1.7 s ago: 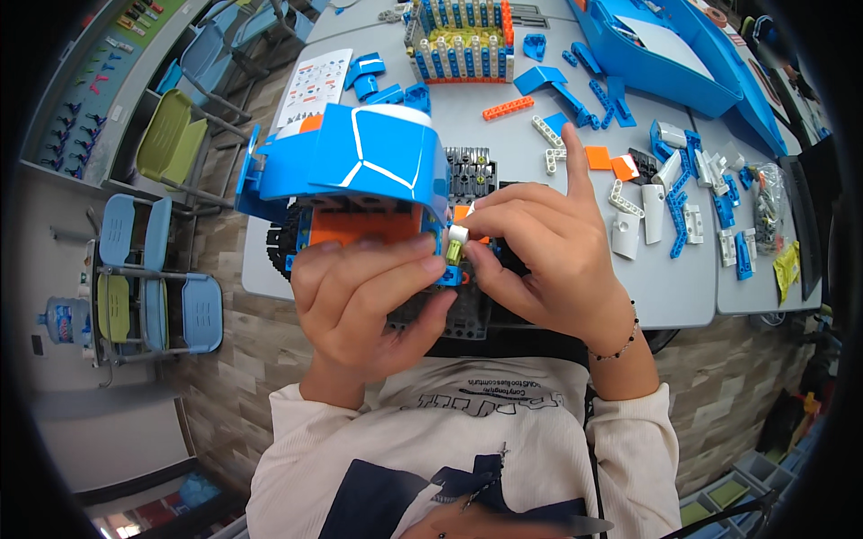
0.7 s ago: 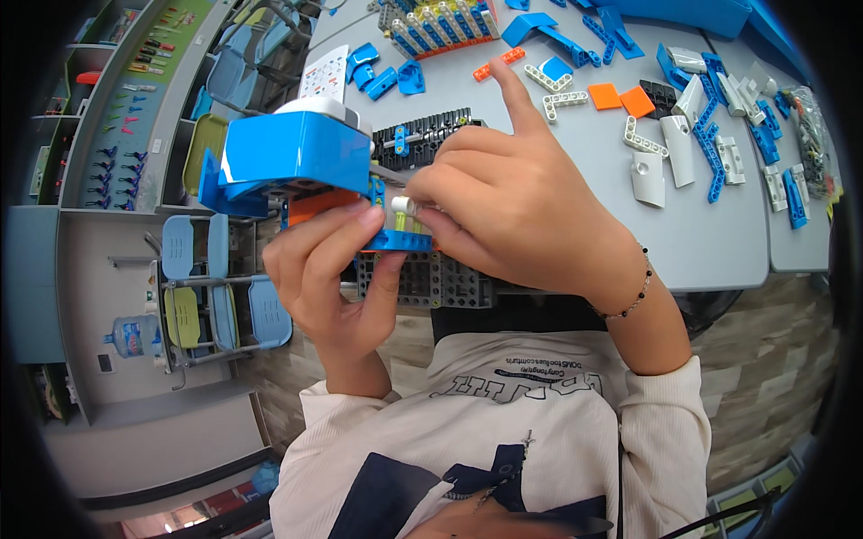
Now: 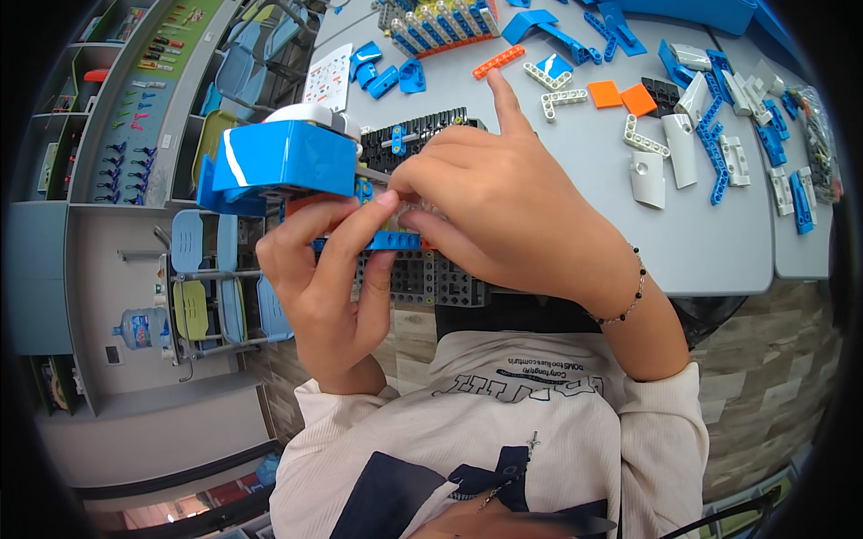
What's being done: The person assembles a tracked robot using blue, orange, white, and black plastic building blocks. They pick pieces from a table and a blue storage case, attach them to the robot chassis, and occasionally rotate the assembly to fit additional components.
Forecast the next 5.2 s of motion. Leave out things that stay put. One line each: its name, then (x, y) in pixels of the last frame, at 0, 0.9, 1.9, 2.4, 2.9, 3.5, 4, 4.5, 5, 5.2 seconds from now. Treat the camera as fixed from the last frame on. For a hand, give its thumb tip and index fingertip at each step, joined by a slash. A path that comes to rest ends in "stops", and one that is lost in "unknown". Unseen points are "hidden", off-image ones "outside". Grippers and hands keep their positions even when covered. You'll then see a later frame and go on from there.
tracked building-block robot: (351, 197) (353, 194) (351, 191) (355, 190) (354, 194) (356, 197) (383, 218) (380, 238) (308, 314) (270, 329)
white L-shaped beam: (409, 210) (423, 222) (419, 214) (417, 211) (420, 217) (420, 218) (437, 222) (429, 254) (305, 370) (263, 384)
left hand: (391, 246)/(388, 198) (385, 256)/(389, 203) (398, 249)/(408, 200) (386, 255)/(398, 197) (385, 256)/(392, 201) (390, 259)/(389, 216) (406, 273)/(355, 251) (427, 271)/(348, 238) (354, 360)/(289, 301) (334, 394)/(275, 326)
right hand: (421, 216)/(422, 199) (443, 221)/(427, 206) (451, 206)/(434, 192) (439, 211)/(423, 199) (431, 242)/(419, 202) (461, 255)/(429, 201) (523, 291)/(518, 189) (506, 341)/(488, 294) (580, 348)/(589, 287) (585, 284)/(583, 225)

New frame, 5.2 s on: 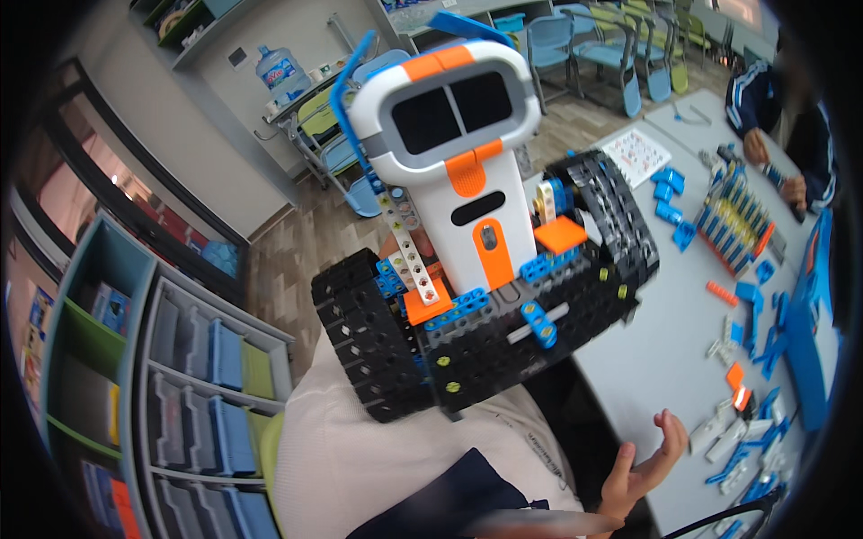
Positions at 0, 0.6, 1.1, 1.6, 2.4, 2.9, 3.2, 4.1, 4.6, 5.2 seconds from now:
tracked building-block robot: (475, 240) (505, 237) (501, 227) (607, 262) (635, 260) (639, 255) (642, 257) (640, 251) (641, 245) (644, 245)
white L-shaped beam: (411, 256) (445, 246) (454, 244) (621, 298) (643, 305) (659, 309) (654, 307) hidden hidden hidden
left hand: (448, 328)/(482, 244) (446, 319)/(482, 241) (470, 306)/(500, 224) (596, 293)/(574, 229) (614, 303)/(641, 272) (626, 312)/(653, 297) (623, 309)/(649, 296) (628, 315)/(655, 296) (632, 320)/(662, 295) (638, 315)/(665, 297)
right hand: (630, 444)/(666, 417) (633, 426)/(658, 402) (639, 426)/(661, 404) (653, 441)/(687, 417) (651, 331)/(658, 317) (632, 333)/(661, 325) (625, 329)/(638, 336) (629, 329)/(640, 329) (635, 325)/(657, 316) (638, 328)/(657, 317)

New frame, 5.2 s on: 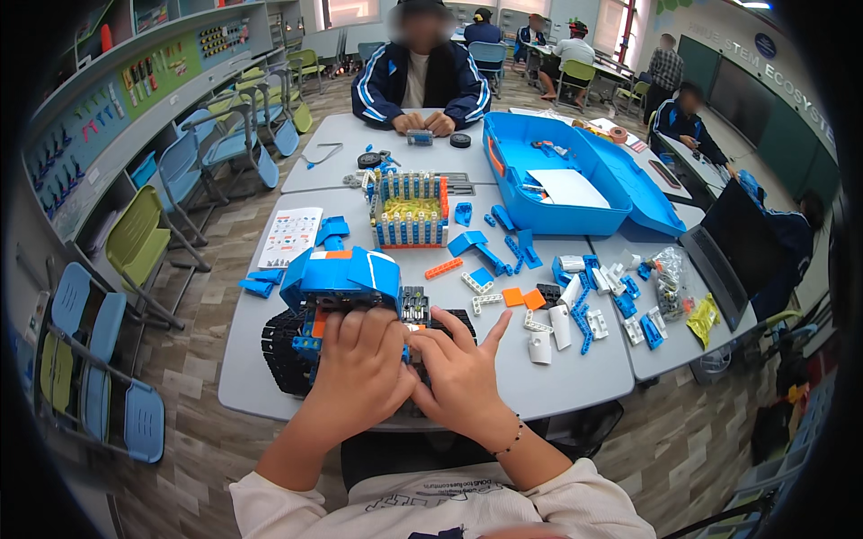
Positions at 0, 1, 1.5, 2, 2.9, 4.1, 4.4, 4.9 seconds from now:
tracked building-block robot: (351, 317) (353, 326) (358, 324) (379, 298) (354, 321) (351, 324) stops
left hand: (399, 366)/(403, 336) (394, 382)/(388, 370) (405, 367)/(397, 357) (438, 333)/(431, 331) (389, 374)/(396, 360) (409, 364)/(398, 357) stops
right hand: (409, 369)/(413, 347) (407, 373)/(419, 352) (417, 368)/(425, 359) (444, 318)/(451, 309) (409, 362)/(419, 358) (418, 357)/(423, 349) (413, 344)/(406, 330) (410, 348)/(401, 335)

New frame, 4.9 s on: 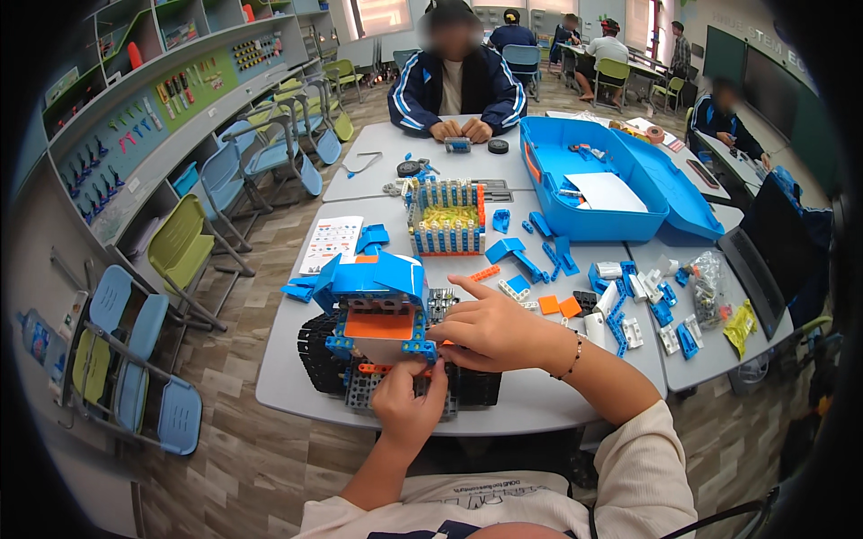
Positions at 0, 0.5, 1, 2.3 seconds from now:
left hand: (440, 364)/(426, 361) (436, 365)/(422, 366) (436, 362)/(424, 362) (426, 354)/(413, 352)
right hand: (442, 354)/(434, 341) (438, 355)/(434, 341) (439, 351)/(437, 334) (431, 334)/(439, 326)

